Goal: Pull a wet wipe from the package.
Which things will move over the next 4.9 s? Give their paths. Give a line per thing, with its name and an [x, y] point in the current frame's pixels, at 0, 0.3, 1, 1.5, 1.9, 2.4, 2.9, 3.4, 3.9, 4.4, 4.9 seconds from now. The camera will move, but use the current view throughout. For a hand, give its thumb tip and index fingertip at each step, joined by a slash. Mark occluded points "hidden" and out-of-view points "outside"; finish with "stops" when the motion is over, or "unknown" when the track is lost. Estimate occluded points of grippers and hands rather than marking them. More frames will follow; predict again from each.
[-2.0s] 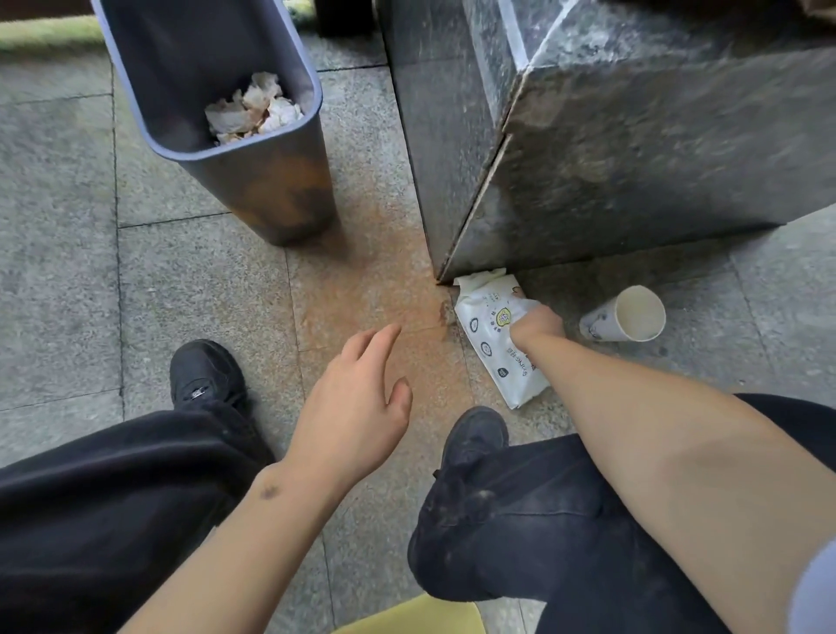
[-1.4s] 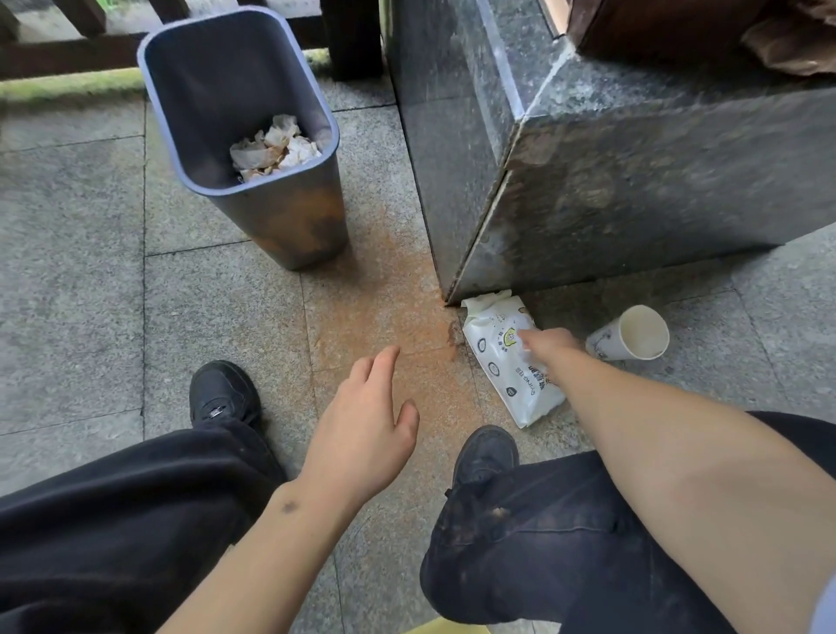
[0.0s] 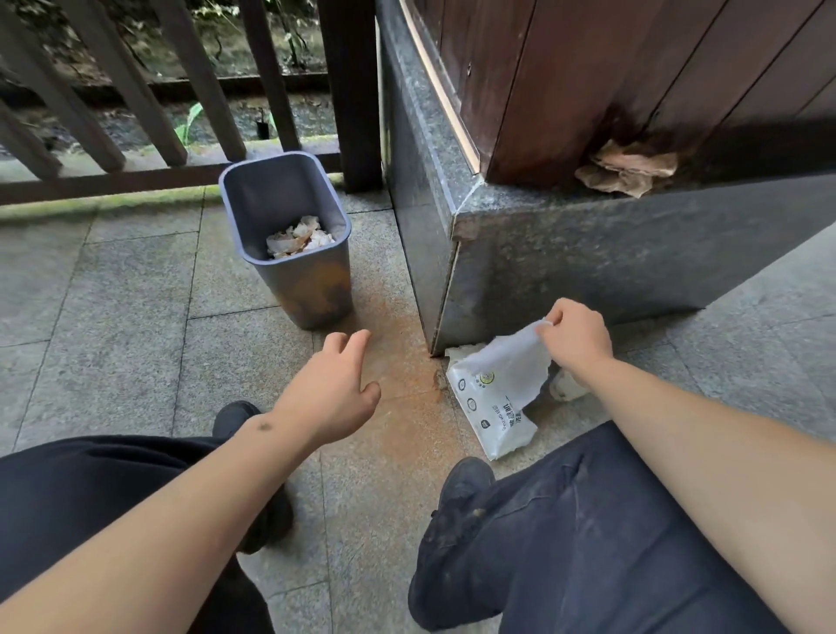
white wet wipe: [520, 359] [510, 340] [526, 341] [531, 318] [543, 324] [542, 307] [553, 302] [555, 276] [555, 289] [544, 274] [545, 277]
white wet wipe: hidden hidden hidden hidden hidden hidden [522, 368] [525, 378] [535, 381] [532, 393] [538, 378]
left hand: [375, 378]/[367, 329] [380, 390]/[371, 348] [505, 331]/[497, 327] [508, 287]/[503, 291] [506, 332]/[502, 338] [543, 314]/[527, 334] [493, 369]/[496, 371] [488, 389]/[493, 392] [525, 388]/[517, 399] [518, 373]/[518, 387] [531, 367]/[533, 369]
right hand: [549, 320]/[550, 327] [537, 300]/[542, 306] [531, 317]/[538, 314] [550, 288]/[562, 287] [558, 284]/[566, 283] [552, 276]/[556, 273] [588, 255]/[592, 249] [579, 238]/[578, 235] [565, 252]/[560, 257] [563, 247]/[568, 254] [558, 253]/[555, 253]

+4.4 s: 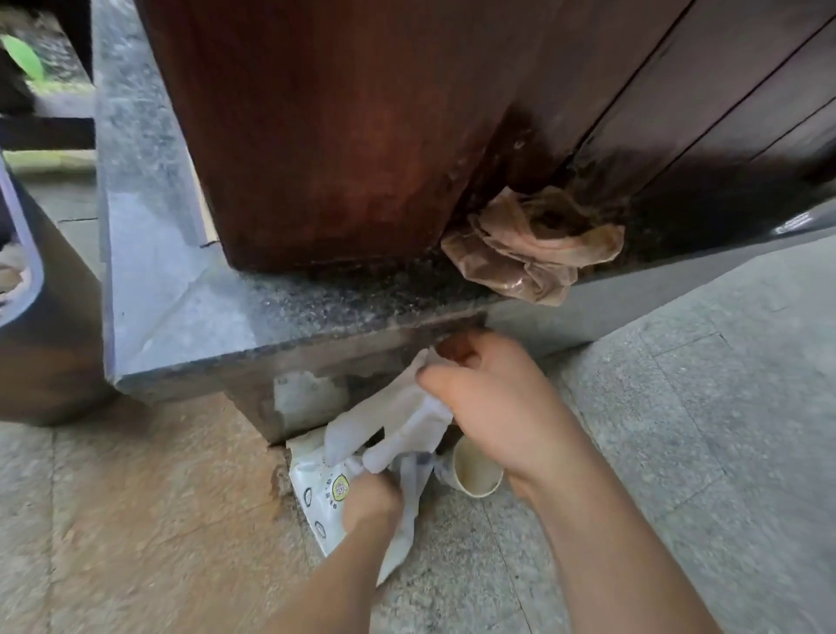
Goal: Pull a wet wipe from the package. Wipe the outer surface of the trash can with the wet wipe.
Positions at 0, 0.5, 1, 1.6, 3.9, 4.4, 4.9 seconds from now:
gray plastic trash can: [39, 314] [39, 314] [39, 314] [39, 314] outside [6, 624] outside
white wet wipe: [395, 416] [398, 415] [390, 426] outside hidden hidden [211, 621]
white wet wipe: [410, 486] [414, 480] [354, 527] [348, 540] stops
left hand: [389, 470]/[391, 486] [403, 474]/[407, 476] [325, 582]/[329, 584] outside [34, 327]/[1, 335] outside outside
right hand: [427, 369]/[437, 368] [418, 375]/[418, 362] [402, 384]/[402, 376] outside unknown

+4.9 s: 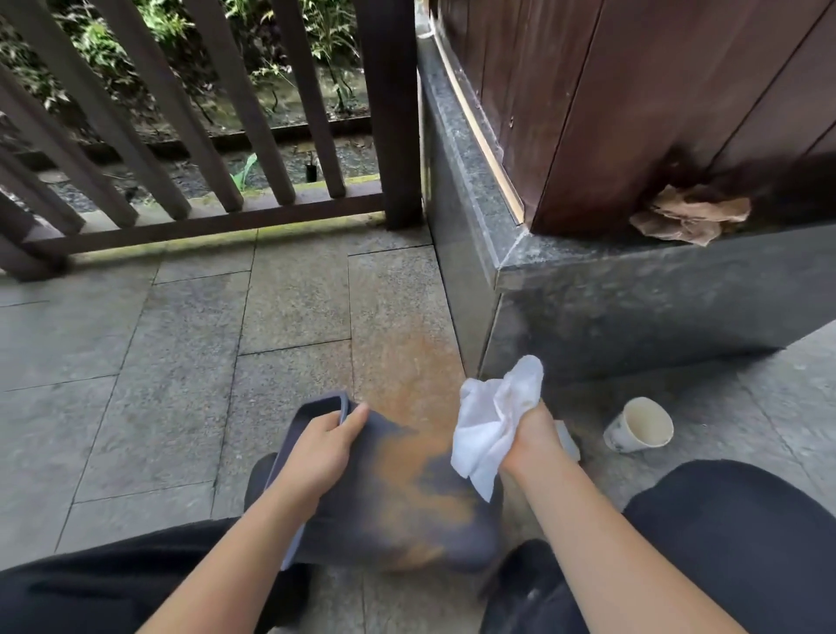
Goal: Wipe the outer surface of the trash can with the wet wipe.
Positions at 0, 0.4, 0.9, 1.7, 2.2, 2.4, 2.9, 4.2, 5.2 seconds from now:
gray plastic trash can: [389, 486] [376, 494] [373, 497] [364, 495] [370, 503] [373, 505] [378, 490] [374, 449] [359, 492]
white wet wipe: [494, 421] [378, 400] [361, 416] [388, 432] [433, 437] [469, 449] [518, 487] [379, 503] [380, 490]
left hand: [364, 401]/[361, 432] [356, 400]/[374, 423] [343, 397]/[366, 421] [305, 397]/[337, 415] [309, 409]/[342, 425] [305, 417]/[339, 448] [373, 498]/[371, 458] [368, 384]/[374, 401] [328, 413]/[346, 421]
right hand: [511, 397]/[504, 393] [398, 394]/[388, 389] [369, 415]/[366, 409] [391, 430]/[388, 409] [448, 433]/[434, 445] [489, 425]/[473, 433] [553, 450]/[525, 441] [406, 476]/[381, 439] [378, 485]/[382, 481]

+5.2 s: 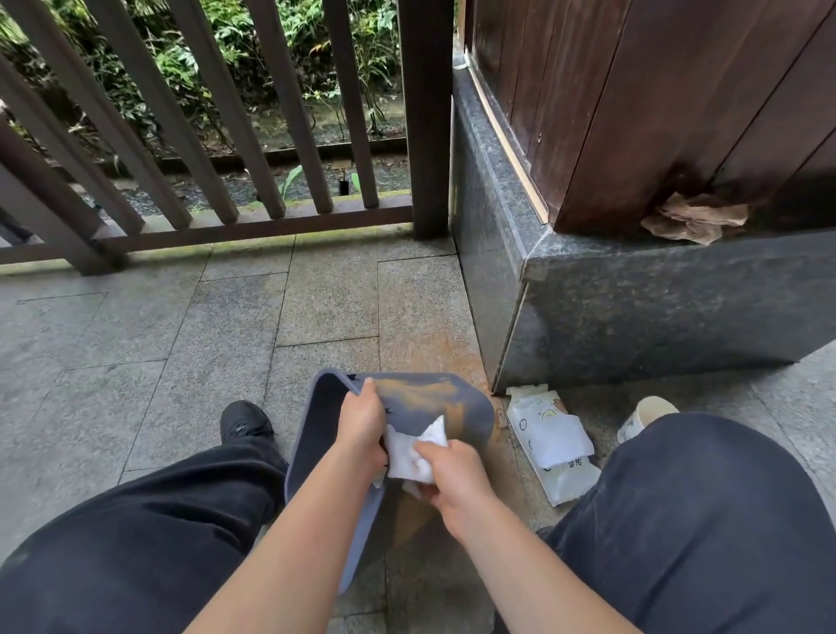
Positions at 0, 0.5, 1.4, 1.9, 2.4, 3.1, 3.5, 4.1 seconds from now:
gray plastic trash can: [389, 464] [381, 467] [371, 455] [392, 442] [392, 438] [393, 434] [390, 432] [387, 429]
white wet wipe: [414, 451] [486, 428] [472, 427] [366, 399] [457, 400] [398, 387] [453, 401] [467, 399]
left hand: [371, 383]/[385, 391] [347, 416]/[346, 413] [345, 422]/[327, 388] [348, 404]/[332, 382] [356, 407]/[342, 375] [349, 404]/[338, 373] unknown
right hand: [413, 445]/[416, 445] [497, 428]/[496, 421] [479, 432]/[475, 403] [377, 417]/[367, 391] [467, 419]/[459, 388] [423, 445]/[396, 382] [461, 442]/[449, 392] [475, 433]/[462, 396]

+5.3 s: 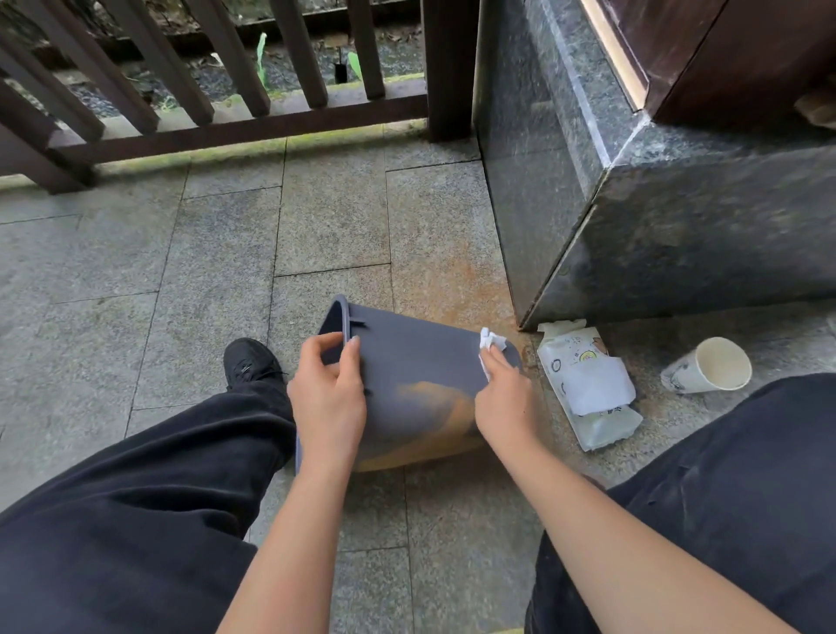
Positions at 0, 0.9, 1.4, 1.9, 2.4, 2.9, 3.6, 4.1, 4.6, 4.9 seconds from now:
gray plastic trash can: [405, 387] [415, 384] [412, 446] [400, 458] [400, 461] [406, 453] [408, 460] [418, 433] [423, 421] [398, 435]
white wet wipe: [491, 345] [483, 336] [388, 361] [504, 374] [339, 364] [488, 355] [427, 357] [522, 366] [539, 378] [545, 388]
left hand: [349, 338]/[342, 336] [375, 354]/[356, 313] [366, 362]/[348, 339] [340, 372]/[323, 346] [335, 366]/[317, 348] [349, 368]/[334, 342] [353, 378]/[342, 332] [386, 387]/[362, 350] [402, 407]/[384, 360] [361, 411]/[336, 374]
right hand: [500, 386]/[481, 340] [502, 390]/[478, 341] [418, 409]/[383, 353] [518, 420]/[500, 368] [387, 424]/[342, 367] [515, 391]/[487, 355] [468, 391]/[424, 359] [531, 391]/[523, 364] [546, 400]/[542, 376] [554, 412]/[545, 382]

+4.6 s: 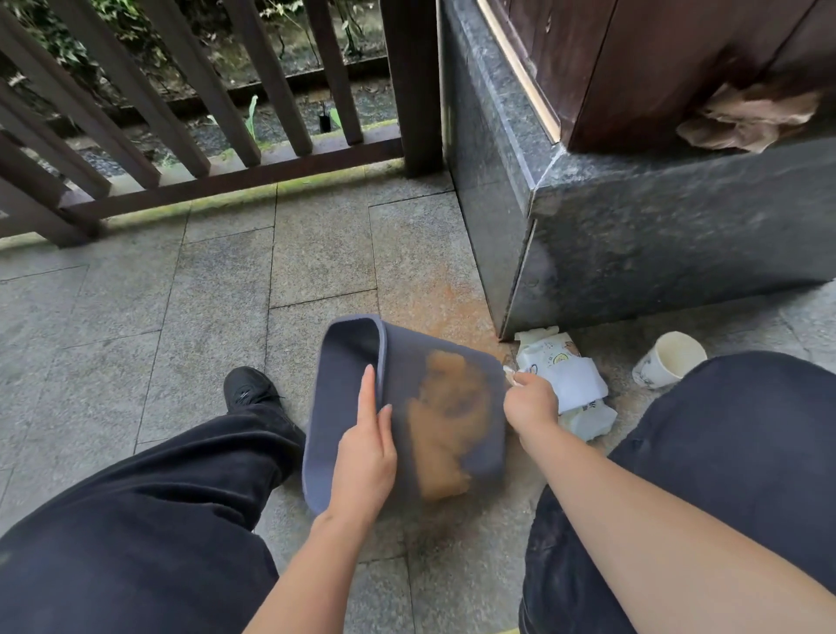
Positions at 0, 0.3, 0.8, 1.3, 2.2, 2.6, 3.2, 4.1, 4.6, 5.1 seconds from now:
gray plastic trash can: [402, 416] [383, 434] [400, 465] hidden hidden [395, 451] [398, 453] stops
white wet wipe: [511, 376] [516, 384] [494, 398] [463, 390] [466, 383] [362, 370] [459, 384] [454, 387] [386, 400] [493, 422]
left hand: [384, 406]/[365, 365] [348, 413]/[325, 382] [375, 431]/[357, 385] unknown
right hand: [518, 396]/[514, 375] [524, 405]/[516, 380] [501, 417]/[491, 396] [473, 414]/[461, 386] [473, 420]/[459, 383] [387, 432]/[361, 383] [463, 431]/[453, 383] [451, 440]/[448, 384] [428, 467]/[392, 412] [471, 443]/[487, 425]

